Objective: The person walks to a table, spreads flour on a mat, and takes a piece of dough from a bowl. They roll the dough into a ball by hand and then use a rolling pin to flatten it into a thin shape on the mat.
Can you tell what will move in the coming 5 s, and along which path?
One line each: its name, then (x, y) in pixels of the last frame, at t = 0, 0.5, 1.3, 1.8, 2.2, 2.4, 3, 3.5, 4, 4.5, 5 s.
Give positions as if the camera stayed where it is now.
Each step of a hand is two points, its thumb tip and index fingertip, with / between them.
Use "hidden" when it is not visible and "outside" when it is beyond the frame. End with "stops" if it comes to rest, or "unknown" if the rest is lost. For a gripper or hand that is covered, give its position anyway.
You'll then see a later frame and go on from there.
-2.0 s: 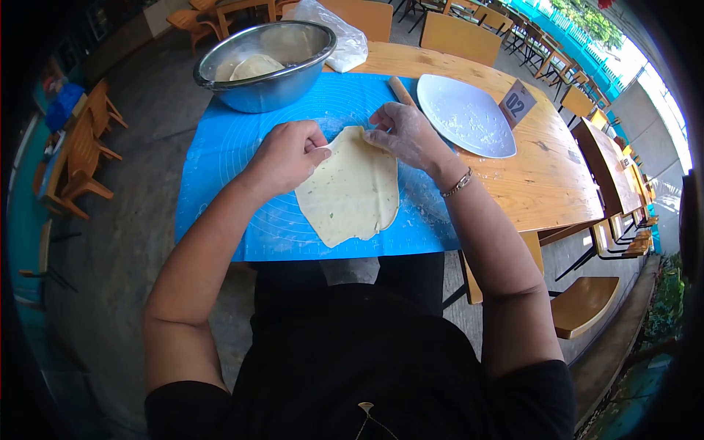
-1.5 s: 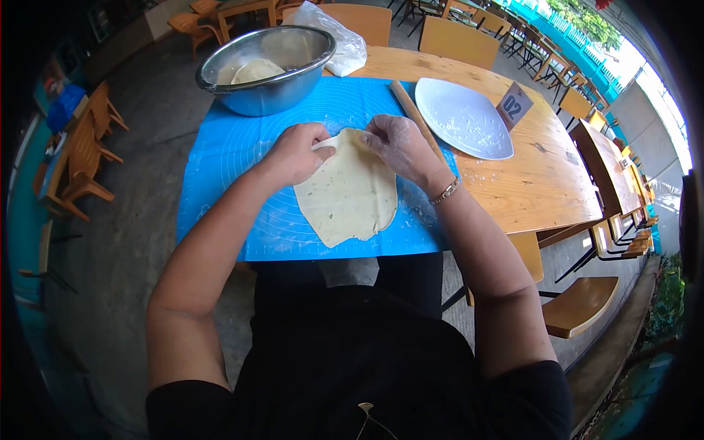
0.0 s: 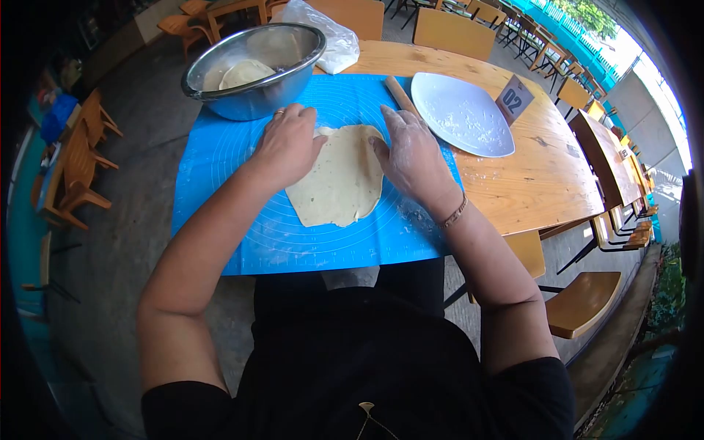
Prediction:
wooden rolling pin: (407, 107) (407, 107) (412, 120) (415, 130) (370, 106) (328, 133) (326, 136) (327, 130) (334, 123) (330, 122) (333, 96)
left hand: (313, 140)/(309, 118) (324, 142)/(317, 118) (308, 138)/(304, 123) (301, 135)/(299, 124) (265, 96)/(268, 87) (271, 106)/(279, 91) (319, 119)/(308, 108) (333, 111)/(308, 111) (332, 108)/(306, 104) (317, 124)/(307, 115) (293, 108)/(296, 91)
right hand: (378, 139)/(387, 115) (358, 174)/(373, 138) (423, 129)/(425, 126) (418, 139)/(428, 136) (400, 134)/(403, 119) (353, 145)/(349, 123) (338, 121)/(350, 97) (344, 108)/(355, 87) (342, 97)/(358, 73) (344, 85)/(360, 76) (400, 100)/(390, 95)

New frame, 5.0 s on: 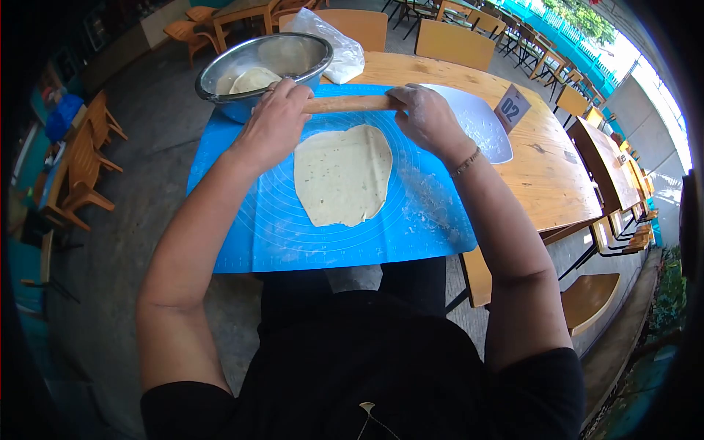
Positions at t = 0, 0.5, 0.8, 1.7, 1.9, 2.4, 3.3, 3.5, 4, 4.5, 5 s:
wooden rolling pin: (341, 104) (337, 164) (337, 146) (347, 129) (285, 133) (284, 132) (300, 124) (338, 110) (332, 141) (340, 149) (358, 169)
left hand: (304, 115)/(306, 99) (331, 167)/(313, 131) (332, 132)/(314, 128) (365, 132)/(340, 105) (362, 120)/(337, 99) (359, 118)/(338, 100) (358, 131)/(347, 92) (342, 122)/(333, 91) (318, 142)/(314, 129) (359, 111)/(351, 100) (374, 143)/(346, 122)
right hand: (403, 109)/(395, 104) (369, 160)/(393, 126) (361, 118)/(376, 95) (360, 97)/(378, 79) (361, 90)/(379, 74) (367, 87)/(385, 75) (369, 113)/(368, 111) (370, 104)/(368, 101) (376, 133)/(366, 125) (351, 98)/(371, 80) (353, 131)/(375, 107)

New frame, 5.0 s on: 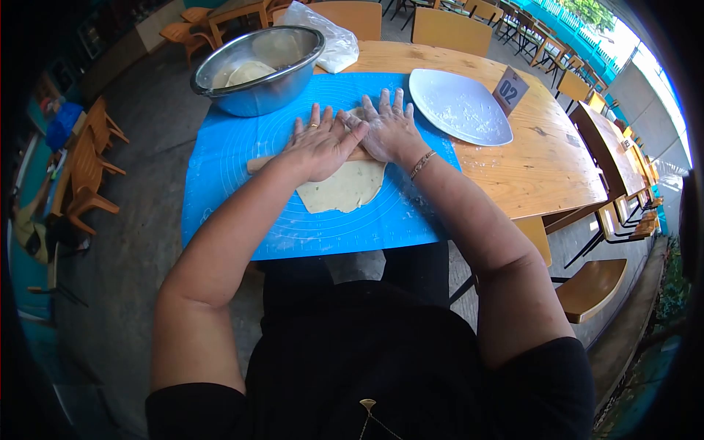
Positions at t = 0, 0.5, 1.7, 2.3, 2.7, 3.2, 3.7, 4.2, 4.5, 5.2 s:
wooden rolling pin: (354, 155) (273, 181) (327, 189) (322, 209) (322, 218) (326, 186) (331, 165) (334, 146) (333, 164) (336, 144)
left hand: (368, 127)/(340, 109) (371, 187)/(346, 149) (305, 207)/(314, 177) (331, 253)/(309, 196) (296, 230)/(298, 204) (314, 198)/(308, 174) (338, 163)/(313, 128) (328, 122)/(314, 108) (335, 162)/(314, 132) (339, 125)/(312, 105)
right hand: (347, 117)/(369, 93) (355, 164)/(374, 131) (381, 178)/(361, 161) (374, 214)/(366, 187) (391, 216)/(373, 198) (393, 188)/(384, 172) (358, 148)/(370, 112) (350, 110)/(365, 81) (353, 146)/(372, 104) (341, 106)/(363, 80)

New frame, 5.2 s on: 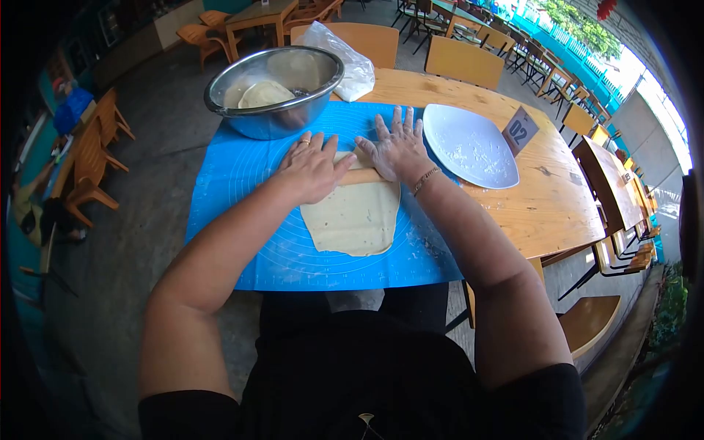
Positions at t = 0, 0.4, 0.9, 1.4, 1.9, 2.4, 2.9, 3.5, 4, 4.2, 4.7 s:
wooden rolling pin: (348, 177) (348, 213) (353, 173) (353, 224) (349, 191) (258, 218) (345, 232) (341, 201) (254, 220) (353, 178) (347, 257)
left hand: (352, 160)/(326, 134) (359, 242)/(338, 190) (356, 158)/(332, 129) (358, 267)/(340, 206) (357, 174)/(335, 149) (358, 219)/(342, 171) (357, 244)/(338, 197) (353, 167)/(330, 142) (359, 221)/(338, 160) (354, 158)/(334, 123) (347, 292)/(342, 238)
right hand: (356, 140)/(379, 113) (369, 207)/(390, 160) (353, 136)/(378, 108) (372, 235)/(393, 182) (351, 159)/(376, 132) (355, 194)/(376, 153) (355, 231)/(374, 184) (352, 166)/(369, 134) (347, 207)/(358, 159) (347, 149)/(369, 118) (365, 249)/(370, 201)

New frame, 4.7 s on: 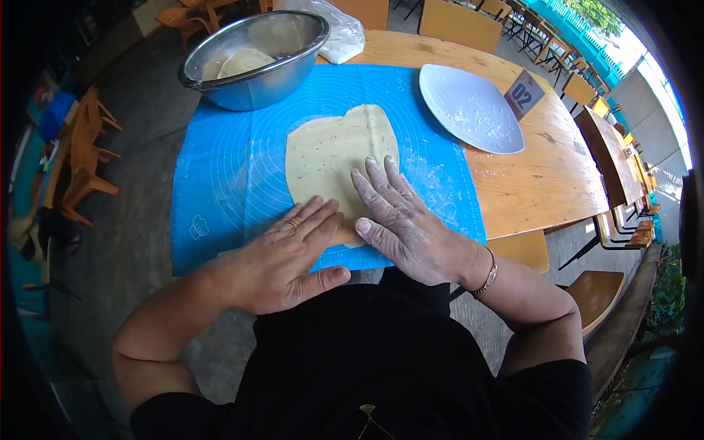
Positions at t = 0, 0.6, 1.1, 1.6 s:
wooden rolling pin: (341, 234) (333, 226) (345, 164) (282, 210)
left hand: (344, 275)/(335, 212) (302, 237)/(329, 211) (356, 131)/(348, 119) (395, 245)/(366, 171)
right hand: (362, 224)/(365, 170) (414, 214)/(396, 190) (371, 115)/(370, 96) (371, 206)/(385, 158)

